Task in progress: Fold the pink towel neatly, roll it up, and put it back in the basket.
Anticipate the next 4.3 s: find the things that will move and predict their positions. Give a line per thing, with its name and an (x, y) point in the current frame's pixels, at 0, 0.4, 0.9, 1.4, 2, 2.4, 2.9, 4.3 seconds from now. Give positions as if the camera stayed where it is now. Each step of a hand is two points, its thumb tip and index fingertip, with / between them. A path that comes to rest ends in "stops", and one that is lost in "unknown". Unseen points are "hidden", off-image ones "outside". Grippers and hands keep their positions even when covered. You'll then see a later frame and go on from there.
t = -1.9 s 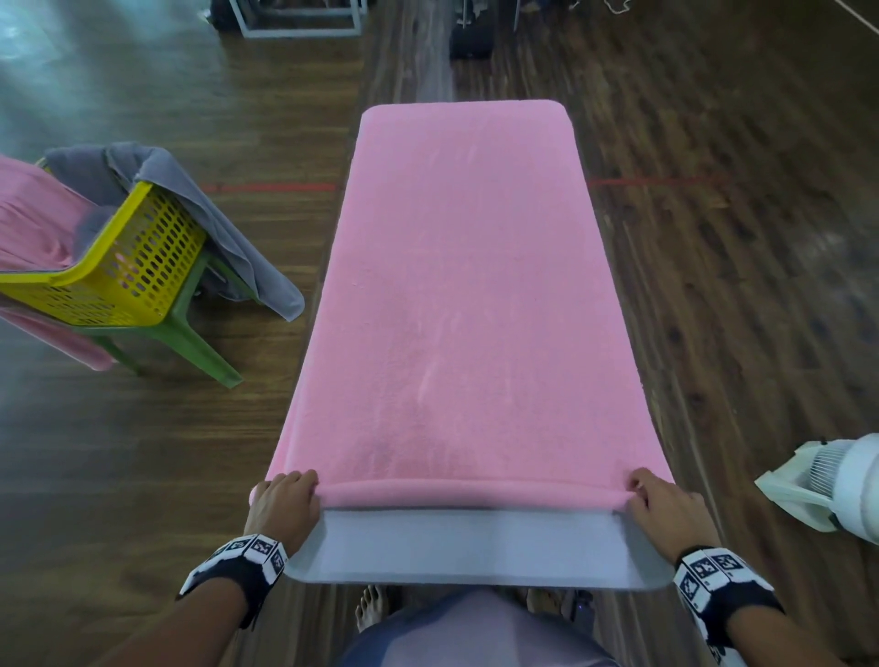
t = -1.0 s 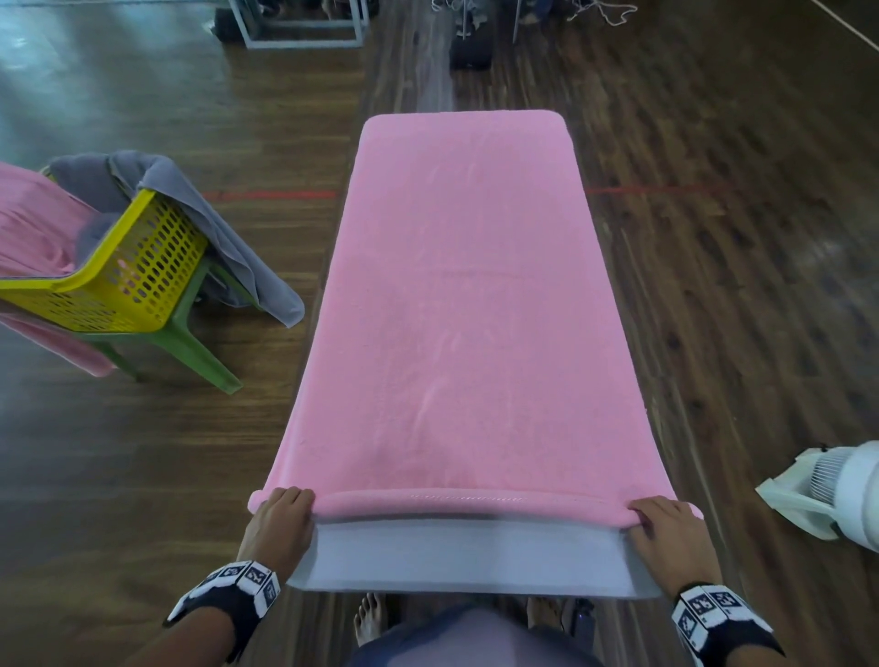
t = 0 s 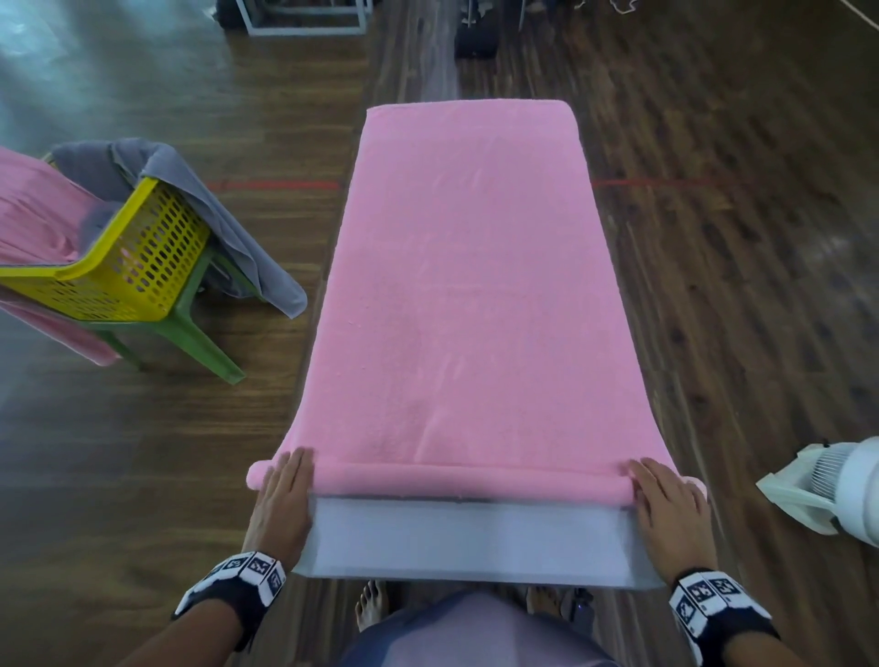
pink towel: (472, 309) (473, 311) (473, 310) (474, 314) (475, 308) (475, 311) (474, 343) (474, 375)
left hand: (287, 505)/(308, 460) (316, 510)/(320, 491) (321, 502)/(323, 488) (315, 495)/(319, 483) (329, 469)/(330, 444) (321, 466)/(334, 443) (318, 551)/(331, 514) (321, 551)/(324, 527)
right hand: (642, 501)/(626, 478) (631, 513)/(624, 506) (627, 509)/(620, 489) (621, 487)/(616, 473) (625, 481)/(614, 451) (621, 467)/(609, 444) (622, 547)/(612, 513) (618, 544)/(618, 518)

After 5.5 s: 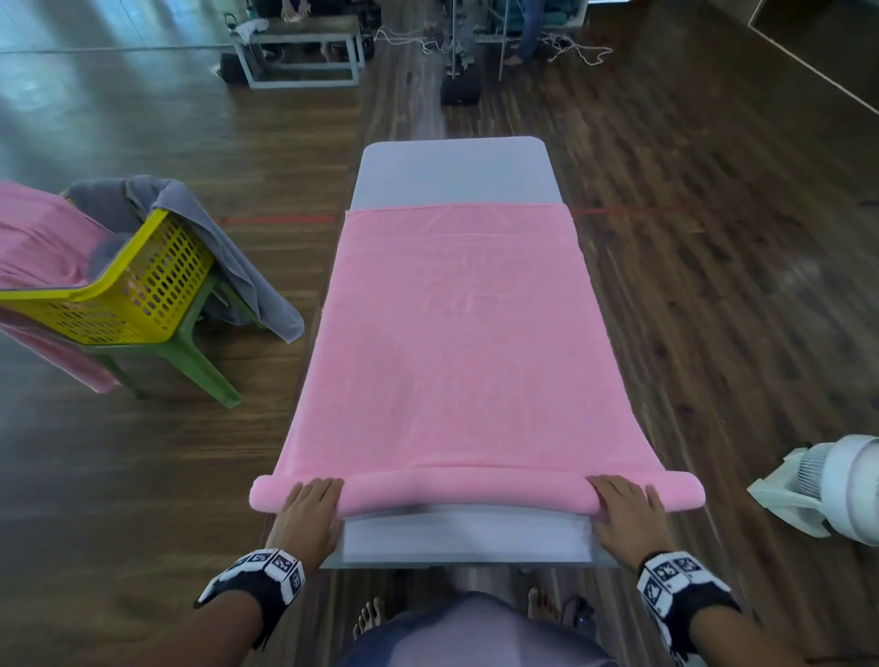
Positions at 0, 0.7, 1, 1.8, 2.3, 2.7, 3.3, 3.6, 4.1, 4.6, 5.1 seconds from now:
pink towel: (467, 369) (467, 371) (467, 373) (467, 365) (467, 369) (470, 366) (469, 383) (470, 388) (470, 386) (471, 380) (471, 378)
left hand: (331, 552)/(336, 512) (333, 494)/(337, 489) (330, 531)/(334, 509) (350, 469)/(345, 439) (352, 486)/(345, 450) (363, 474)/(354, 433) (342, 474)/(342, 455) (341, 503)/(345, 478) (347, 465)/(349, 444) (355, 442)/(347, 421) (363, 434)/(353, 409)
right hand: (598, 521)/(589, 484) (598, 487)/(591, 467) (595, 511)/(589, 481) (595, 476)/(591, 447) (589, 486)/(590, 453) (595, 475)/(599, 441) (602, 469)/(592, 455) (596, 491)/(591, 465) (593, 466)/(584, 444) (588, 448)/(582, 420) (584, 435)/(584, 411)

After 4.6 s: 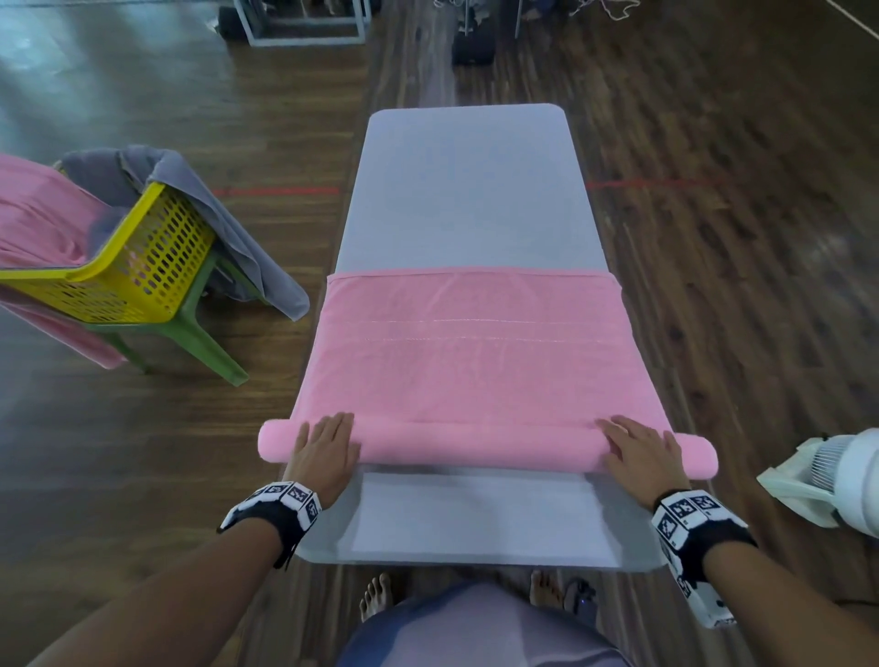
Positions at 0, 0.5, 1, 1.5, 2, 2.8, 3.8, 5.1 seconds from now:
pink towel: (481, 377) (481, 374) (482, 381) (482, 392) (483, 409) (483, 417) (490, 455) hidden
left hand: (359, 440)/(351, 416) (367, 432)/(357, 404) (366, 446)/(361, 413) (367, 449)/(358, 414) (361, 463)/(359, 430) (367, 449)/(358, 420) (477, 469)/(454, 484) unknown
right hand: (602, 451)/(597, 421) (598, 438)/(599, 411) (589, 451)/(599, 413) (592, 461)/(595, 423) (598, 468)/(598, 429) (586, 442)/(592, 404) (505, 462)/(526, 461) unknown

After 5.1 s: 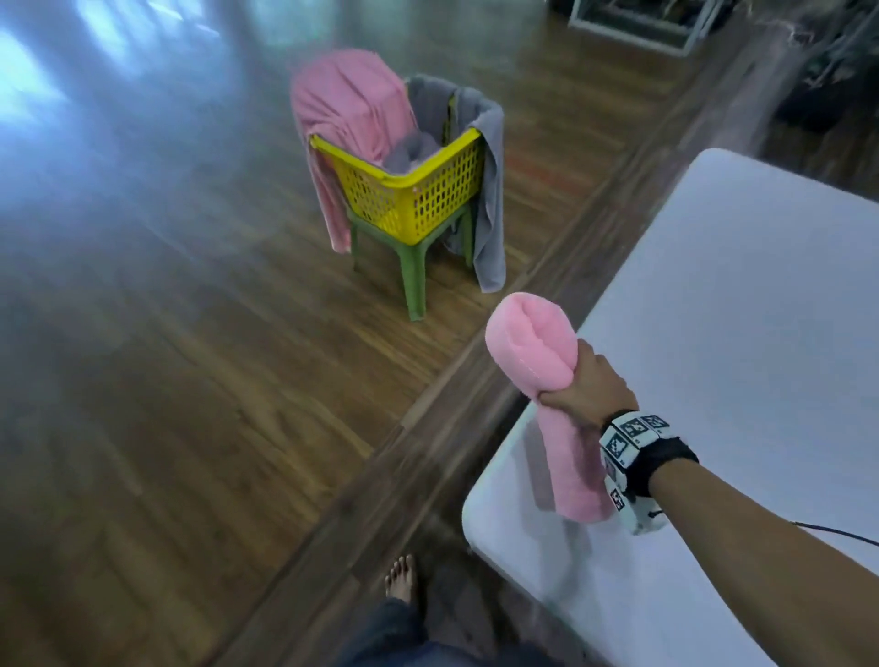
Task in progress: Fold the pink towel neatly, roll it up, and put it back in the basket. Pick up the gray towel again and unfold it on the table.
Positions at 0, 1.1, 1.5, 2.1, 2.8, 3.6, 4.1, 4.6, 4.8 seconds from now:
gray towel: (488, 186) (488, 186) (488, 186) (488, 186) (480, 181) (477, 130) outside outside outside

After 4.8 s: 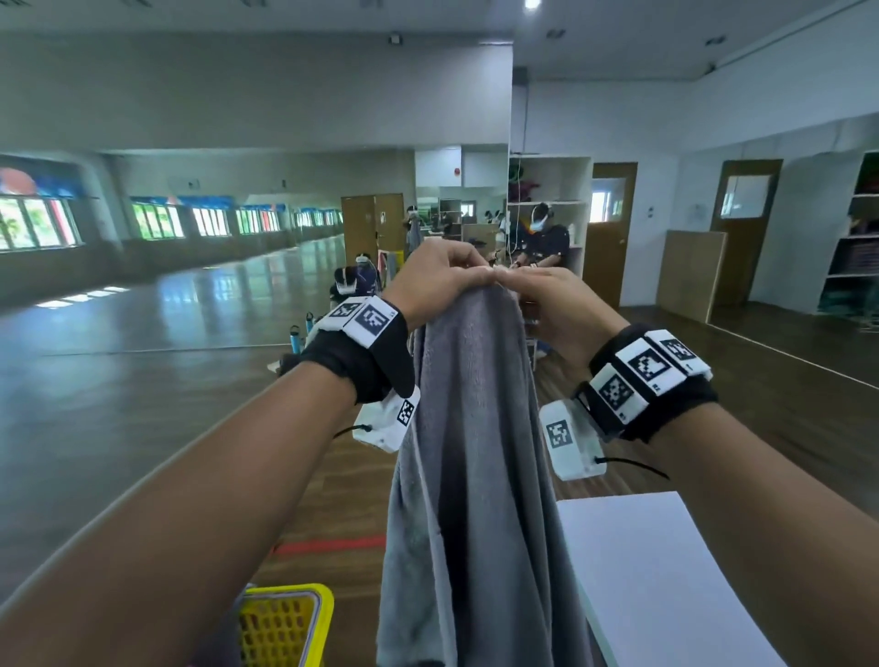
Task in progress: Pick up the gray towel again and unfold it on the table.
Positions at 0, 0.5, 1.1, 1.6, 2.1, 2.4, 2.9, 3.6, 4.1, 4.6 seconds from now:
gray towel: (481, 481) (511, 506) (468, 513) (435, 502) (448, 511) (428, 512) (444, 521) (448, 513) (448, 506) (446, 514)
left hand: (493, 271)/(491, 281) (488, 272)/(491, 285) (471, 312)/(472, 330) (432, 301)/(439, 318) (441, 313)/(452, 334) (429, 313)/(434, 339) (454, 351)/(456, 376) (451, 359)/(460, 381) (431, 339)/(445, 351) (452, 362)/(464, 385)
right hand: (488, 280)/(484, 297) (487, 280)/(498, 297) (477, 337)/(474, 348) (451, 355)/(446, 366) (454, 340)/(444, 357) (451, 370)/(439, 384) (453, 339)/(445, 358) (462, 359)/(460, 386) (444, 360)/(451, 396) (456, 341)/(462, 377)

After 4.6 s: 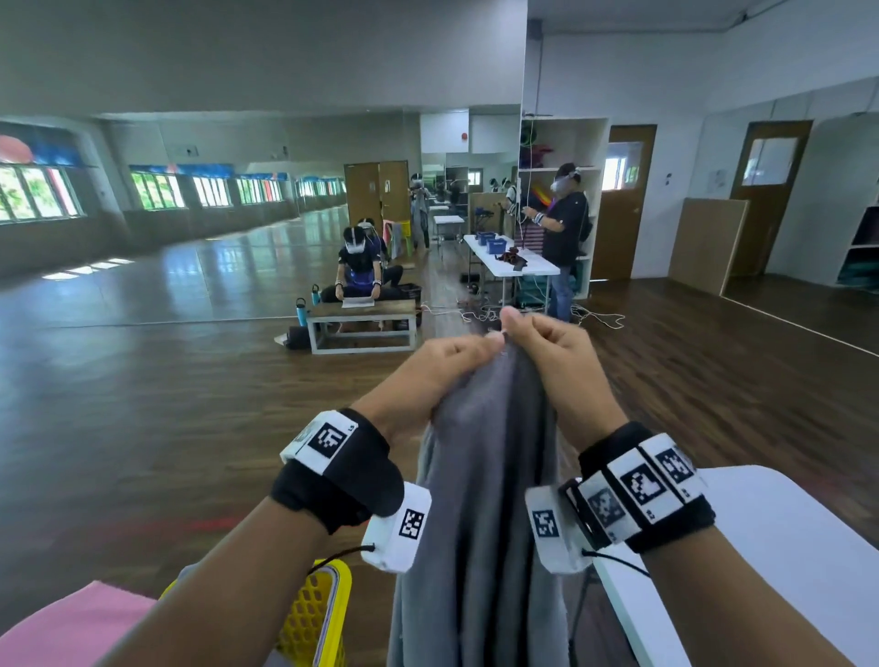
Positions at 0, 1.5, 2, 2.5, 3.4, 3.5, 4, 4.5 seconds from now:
gray towel: (483, 506) (480, 513) (475, 518) (469, 520) (449, 513) (460, 525) (467, 546) (450, 541)
left hand: (495, 339)/(505, 365) (438, 328)/(447, 338) (479, 366)/(487, 373) (461, 337)/(477, 346) (420, 297)/(438, 318) (450, 318)/(457, 353) (483, 378)/(461, 400) (444, 353)/(434, 369)
right hand: (501, 315)/(506, 357) (472, 351)/(500, 388) (460, 315)/(480, 348) (470, 346)/(469, 317) (468, 362)/(458, 375) (472, 344)/(463, 346) (472, 356)/(471, 350) (469, 402)/(463, 406)

